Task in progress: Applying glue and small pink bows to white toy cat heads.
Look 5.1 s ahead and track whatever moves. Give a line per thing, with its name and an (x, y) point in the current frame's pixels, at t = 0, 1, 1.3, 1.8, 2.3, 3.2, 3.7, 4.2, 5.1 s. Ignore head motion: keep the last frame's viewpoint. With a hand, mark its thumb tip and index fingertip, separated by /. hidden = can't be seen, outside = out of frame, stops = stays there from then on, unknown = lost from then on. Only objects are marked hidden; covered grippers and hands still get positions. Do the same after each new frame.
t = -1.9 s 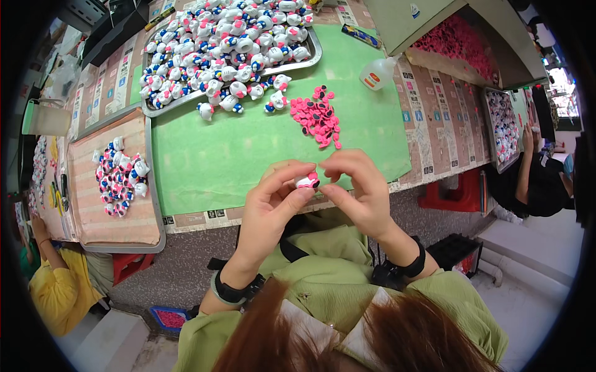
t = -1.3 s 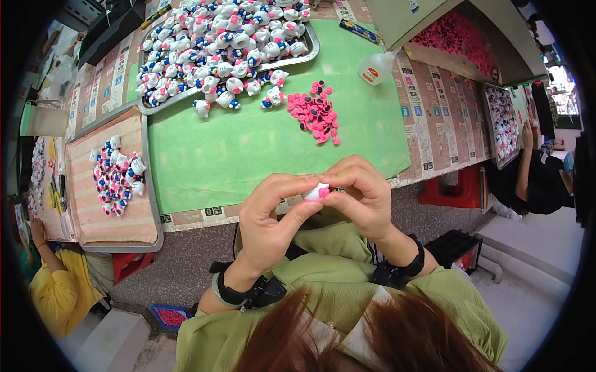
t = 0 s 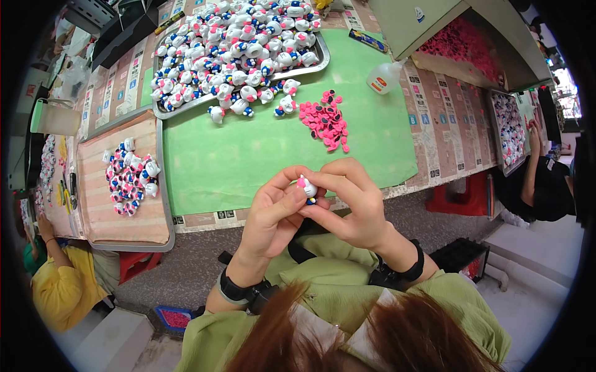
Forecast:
white toy cat figure: hidden hidden hidden (246, 56) (192, 39) (161, 29) outside hidden hidden
left hand: (298, 190)/(310, 170) (158, 141)/(145, 120) (243, 62)/(233, 38) (250, 62)/(249, 47) (194, 38)/(200, 27) (151, 21)/(164, 13) outside outside (234, 0)/outside
right hand: (311, 209)/(312, 177) (303, 168)/(304, 127) (289, 127)/(290, 112) (290, 134)/(284, 120) (289, 139)/(282, 123) (287, 145)/(281, 133) (281, 165)/(275, 155) (284, 180)/(273, 176) (289, 166)/(276, 163)

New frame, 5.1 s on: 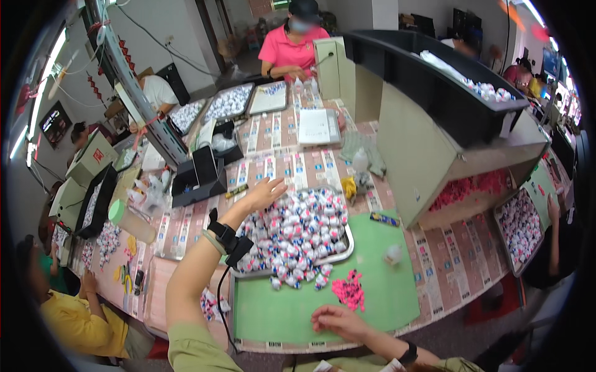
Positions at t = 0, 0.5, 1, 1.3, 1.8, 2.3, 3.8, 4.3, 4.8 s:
translucent glue bottle: (393, 255) (393, 255) (393, 255) (393, 255) (393, 255) (395, 248) (361, 325) (366, 324) (367, 336)
white toy cat figure: (276, 283) (276, 283) (276, 283) (276, 283) (276, 283) (251, 296) (311, 325) (312, 326) (320, 327)
handful of toy cat figures: hidden (291, 239) (292, 272) (293, 283) (290, 278) (284, 290) stops
left hand: (284, 188)/(279, 180) (289, 219)/(285, 217) (290, 259)/(287, 253) (288, 279)/(288, 274) (293, 297)/(294, 283) (274, 310)/(270, 301) (305, 324)/(313, 313) (312, 329)/(316, 311) (320, 332)/(319, 315)
right hand: (321, 318)/(313, 316) (297, 302)/(292, 292) (301, 272)/(278, 283) (304, 277)/(282, 287) (340, 315)/(338, 295) (390, 253)/(399, 236) (362, 333)/(365, 316) (361, 334)/(373, 314) (357, 351)/(379, 327)

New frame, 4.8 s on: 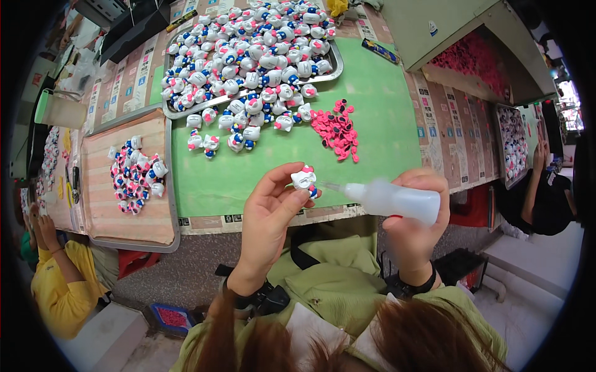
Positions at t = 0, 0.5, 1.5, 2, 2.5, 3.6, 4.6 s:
translucent glue bottle: (396, 201) (388, 203) (395, 200) (395, 200) (395, 199) (405, 121) (405, 121)
white toy cat figure: (305, 181) (306, 182) (308, 183) (310, 184) (308, 182) (327, 187) (320, 193)
small pink and black piece: hidden hidden hidden hidden hidden (354, 164) (338, 191)
right hand: (373, 228)/(410, 185) (366, 223)/(398, 190) (372, 220)/(404, 188) (373, 222)/(406, 188) (377, 216)/(405, 189) (363, 162)/(366, 156) (334, 187)/(323, 167)

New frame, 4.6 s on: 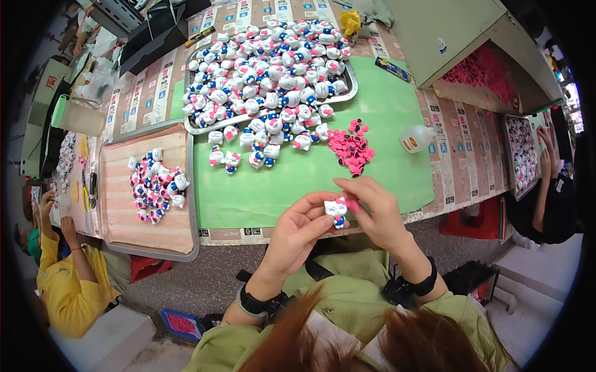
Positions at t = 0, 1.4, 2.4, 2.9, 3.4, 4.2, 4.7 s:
white toy cat figure: (337, 210) (295, 193) (326, 202) (342, 206) (351, 216) (351, 215) (344, 206)
small pink and black piece: (353, 206) hidden (387, 180) (382, 180) (351, 190) (346, 190) (351, 201)
left hand: (330, 218)/(337, 195) (290, 200)/(292, 178) (322, 209)/(322, 187) (336, 213)/(341, 192) (345, 224)/(351, 203) (345, 222)/(351, 200) (341, 214)/(344, 192)
right hand: (349, 203)/(339, 184) (337, 239)/(327, 229) (395, 186)/(397, 181) (390, 182)/(382, 172) (356, 197)/(350, 186) (358, 197)/(355, 187) (367, 209)/(363, 199)

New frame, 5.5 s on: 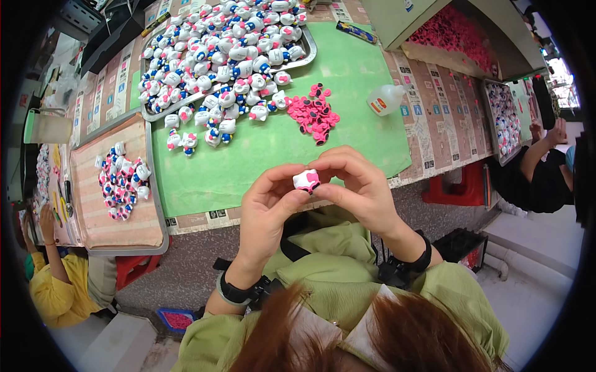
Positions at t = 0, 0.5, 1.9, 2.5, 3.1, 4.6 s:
translucent glue bottle: (386, 100) (386, 100) (386, 100) (386, 100) (389, 98) (365, 190)
white toy cat figure: (306, 180) (311, 195) (299, 186) (166, 166) hidden hidden
white toy cat figure: (173, 139) (173, 139) (173, 139) (173, 139) (179, 146) (280, 169)
small pink and black piece: (312, 187) (319, 199) (291, 188) hidden hidden hidden
left hand: (302, 193)/(300, 167) (308, 210)/(305, 186) (285, 186)/(296, 167) (173, 164)/(161, 154) (180, 153)/(176, 137) (285, 182)/(277, 153)
right hand: (320, 189)/(316, 168) (320, 202)/(323, 188) (311, 202)/(312, 176) (369, 165)/(380, 138) (381, 106)/(400, 84) (341, 212)/(373, 172)

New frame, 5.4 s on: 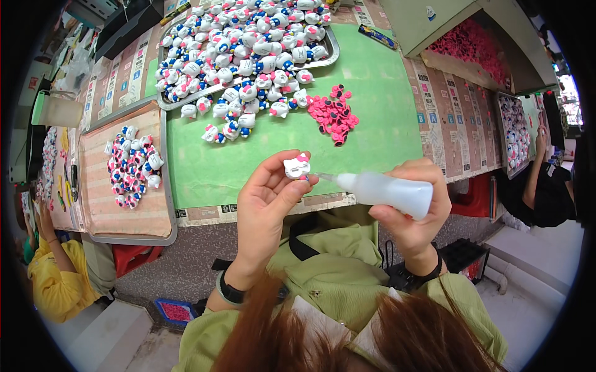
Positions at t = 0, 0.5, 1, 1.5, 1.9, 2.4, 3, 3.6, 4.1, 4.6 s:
translucent glue bottle: (389, 193) (389, 191) (413, 125) (398, 98) stops
white toy cat figure: (298, 168) (297, 170) (281, 164) (286, 159) (298, 159) (307, 158) (303, 161) (318, 184) stops
small pink and black piece: hidden hidden hidden hidden (326, 130) (310, 159) (306, 161) (324, 193) (319, 187) (319, 191)
left hand: (301, 182)/(295, 152) (300, 183)/(296, 153) (283, 175)/(278, 148) (287, 170)/(284, 145) (300, 169)/(296, 145) (309, 171)/(306, 148) (304, 173)/(299, 149) (311, 197)/(308, 174) (310, 197)/(304, 168) (319, 197)/(310, 166)
right hand: (363, 211)/(395, 176) (365, 209)/(395, 176) (402, 134)/(421, 121) (353, 133)/(360, 122) (331, 141)/(335, 129) (323, 163)/(321, 155) (332, 182)/(313, 161) (323, 200)/(319, 170) (327, 193)/(318, 162) (330, 191)/(324, 165)

